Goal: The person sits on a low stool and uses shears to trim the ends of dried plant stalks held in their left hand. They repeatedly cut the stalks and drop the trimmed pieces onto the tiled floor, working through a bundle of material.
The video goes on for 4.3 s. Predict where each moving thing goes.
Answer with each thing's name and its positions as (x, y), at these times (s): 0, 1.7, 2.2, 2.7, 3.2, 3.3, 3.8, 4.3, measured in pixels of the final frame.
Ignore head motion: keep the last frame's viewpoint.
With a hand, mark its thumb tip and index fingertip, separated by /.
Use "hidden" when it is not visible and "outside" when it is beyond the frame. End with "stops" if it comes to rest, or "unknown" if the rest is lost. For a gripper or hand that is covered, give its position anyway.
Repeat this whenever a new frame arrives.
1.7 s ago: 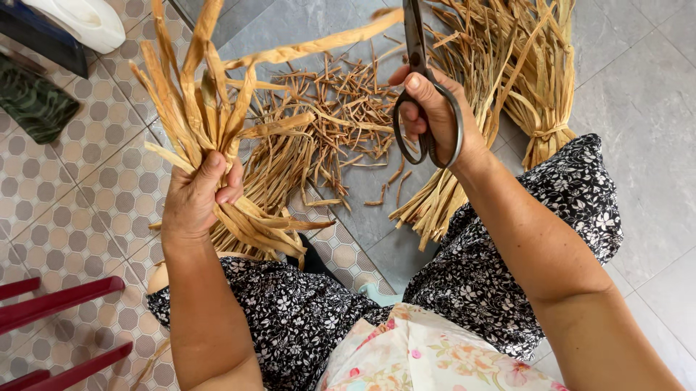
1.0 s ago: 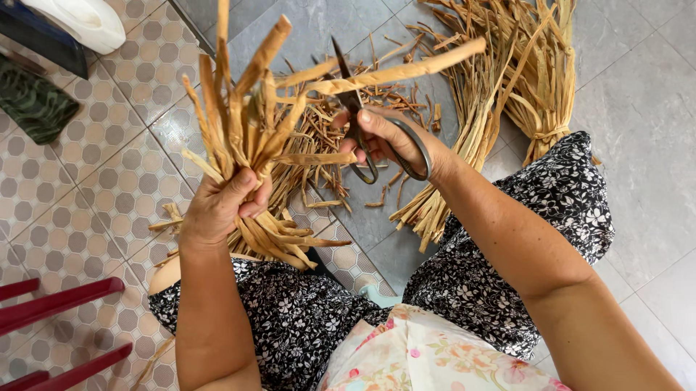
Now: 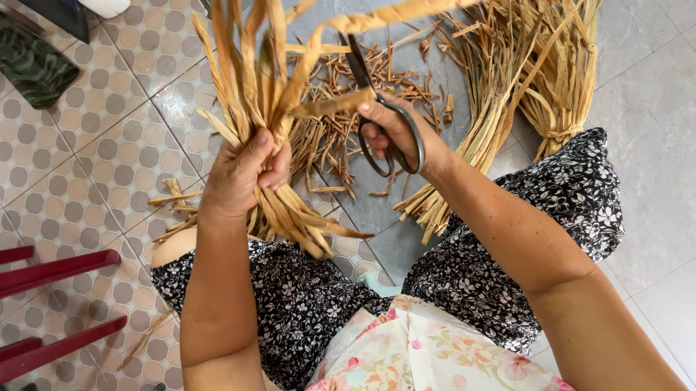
metal shears: (375, 109) hidden (693, 110) (618, 130) (563, 133) (563, 131) (531, 119) (497, 104)
bunch of dried stalks: (257, 128) (463, 130) (459, 148) stops
left hand: (260, 132)/(284, 129) (475, 118)/(468, 89) (445, 194)/(419, 164) (460, 191)/(454, 180) (449, 366)/(462, 333) (394, 243)/(397, 229) (236, 227)/(211, 191) (214, 202)/(212, 187)

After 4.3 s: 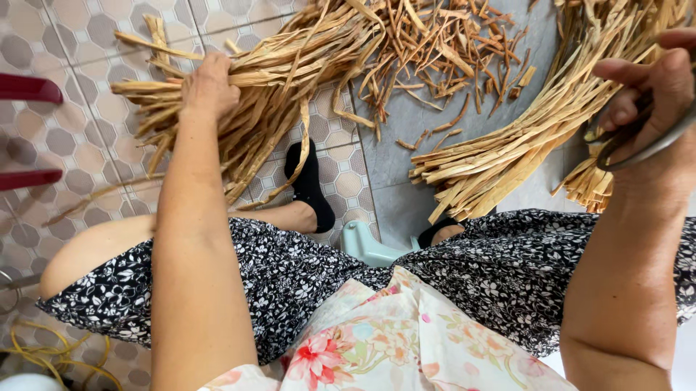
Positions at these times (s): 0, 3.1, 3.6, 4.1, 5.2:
metal shears: (647, 122) (549, 109) (651, 114) (587, 103) (586, 103)
bunch of dried stalks: (239, 74) hidden hidden hidden (409, 8)
right hand: (670, 83)/(657, 71) (513, 116)/(528, 84) (658, 72)/(645, 62) (546, 106)/(549, 91) (525, 111)/(573, 80)

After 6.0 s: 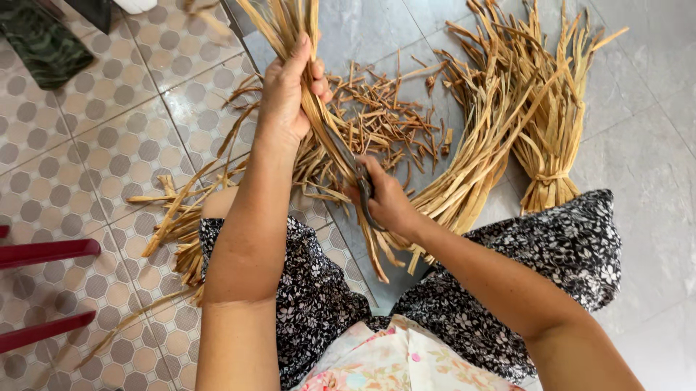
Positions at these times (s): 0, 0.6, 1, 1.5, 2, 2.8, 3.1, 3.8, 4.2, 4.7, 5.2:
metal shears: (359, 176) (381, 161) (421, 117) (421, 122) (401, 136) (418, 134) (422, 133) (394, 147) (380, 143) (442, 131) (435, 129)
bunch of dried stalks: (304, 81) (279, 82) (302, 105) (302, 109) (308, 109) (318, 110) (327, 117) (328, 119) (328, 122) (324, 120) (318, 135)
left hand: (300, 34)/(314, 44) (293, 58)/(299, 72) (320, 105)/(320, 121) (313, 103)/(324, 123) (318, 101)/(325, 124) (327, 108)/(329, 132) (340, 119)/(339, 129) (342, 118)/(341, 128) (344, 125)/(335, 136) (333, 123)/(334, 122) (326, 143)/(328, 142)
right hand: (347, 188)/(355, 161) (368, 177)/(376, 141) (393, 148)/(409, 103) (394, 149)/(402, 124) (380, 164)/(402, 117) (392, 158)/(402, 134) (396, 153)/(400, 130) (375, 177)/(395, 129) (366, 173)/(389, 131) (410, 154)/(419, 124) (409, 157)/(415, 134)

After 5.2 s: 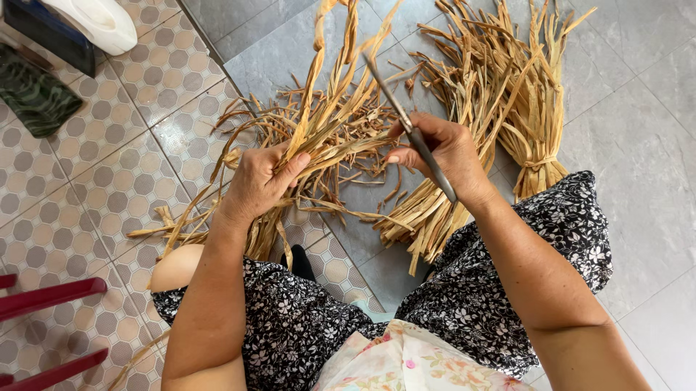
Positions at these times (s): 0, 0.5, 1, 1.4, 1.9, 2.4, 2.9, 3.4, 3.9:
metal shears: (411, 128) (416, 123) (453, 105) (420, 131) (396, 138) (433, 107) (452, 98) (407, 134) (409, 122)
bunch of dried stalks: (298, 150) (312, 170) (281, 159) (278, 163) (294, 178) (284, 178) (257, 174) (240, 184) (242, 187)
left hand: (306, 156)/(309, 154) (311, 182)/(317, 170) (279, 173)/(287, 175) (275, 175)/(278, 181) (299, 192)/(304, 181) (280, 192)/(282, 189) (251, 183)/(263, 183) (231, 189)/(247, 185) (242, 192)/(255, 189)
right hand: (389, 160)/(393, 135) (400, 155)/(398, 130) (439, 120)/(422, 110) (416, 146)/(391, 145) (423, 124)/(367, 158) (417, 102)/(406, 105) (440, 96)/(424, 97) (393, 144)/(384, 142) (394, 133)/(388, 133)

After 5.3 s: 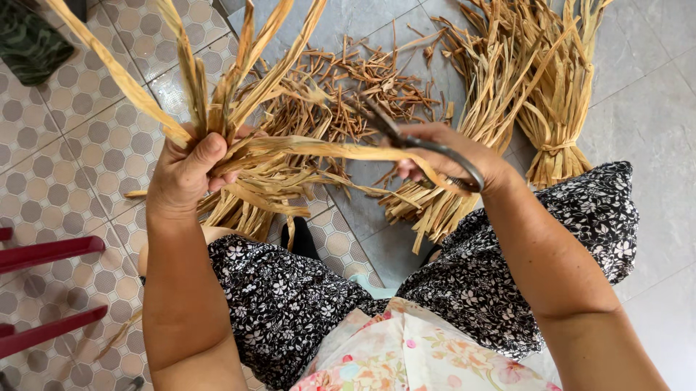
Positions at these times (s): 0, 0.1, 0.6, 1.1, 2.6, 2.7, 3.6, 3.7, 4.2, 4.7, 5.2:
metal shears: (405, 141) (386, 150) (376, 153) (385, 159) (402, 108) (399, 104) (382, 105) (386, 107) (340, 121) (499, 108) (644, 127)
bunch of dried stalks: (223, 139) (231, 142) (260, 143) (239, 137) (216, 116) (216, 115) (202, 113) (207, 109) (290, 80) (455, 135) (475, 142)
left hand: (218, 138)/(242, 132) (229, 142)/(253, 135) (259, 146)/(280, 144) (246, 134)/(265, 128) (214, 99)/(240, 106) (216, 98)/(241, 106) (199, 91)/(230, 99) (194, 80)/(229, 86) (263, 43)/(298, 49) (475, 170)/(466, 125) (492, 130)/(486, 107)
right hand: (401, 156)/(383, 150) (390, 177)/(369, 164) (373, 156)/(348, 161) (390, 173)/(360, 174) (400, 110)/(373, 113) (397, 104)/(372, 113) (376, 98)/(358, 110) (367, 109)/(360, 108) (319, 160)/(337, 113) (468, 65)/(468, 69) (685, 73)/(669, 92)

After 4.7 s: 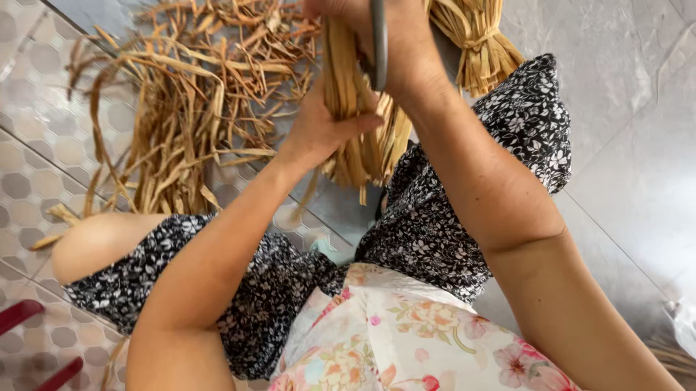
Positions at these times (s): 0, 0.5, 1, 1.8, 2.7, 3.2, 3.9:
metal shears: (377, 43) (543, 18) outside (524, 18) (448, 30) (413, 25) (391, 9)
bunch of dried stalks: (348, 87) (393, 81) (390, 87) (376, 78) stops
left hand: (380, 120)/(360, 70) (406, 62)/(394, 38) (400, 122)/(374, 93) (531, 253)/(544, 241) (219, 157)/(201, 135) (128, 203)/(126, 200) (140, 196)/(125, 206)
right hand: (321, 1)/(329, 5) outside outside outside outside outside outside

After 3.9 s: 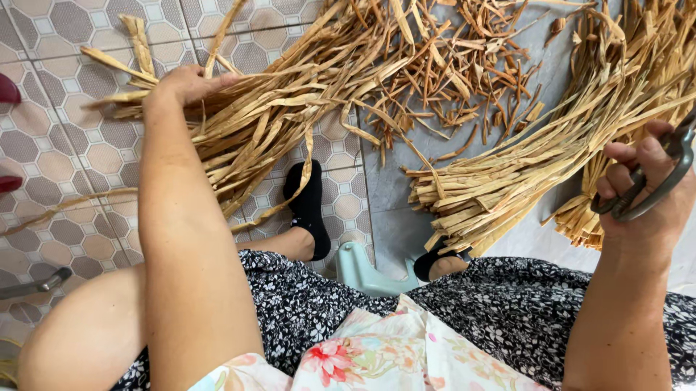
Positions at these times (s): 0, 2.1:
bunch of dried stalks: (245, 92) (346, 85)
left hand: (240, 85)/(206, 75) outside
right hand: (651, 143)/(656, 133) (600, 158)/(642, 150)

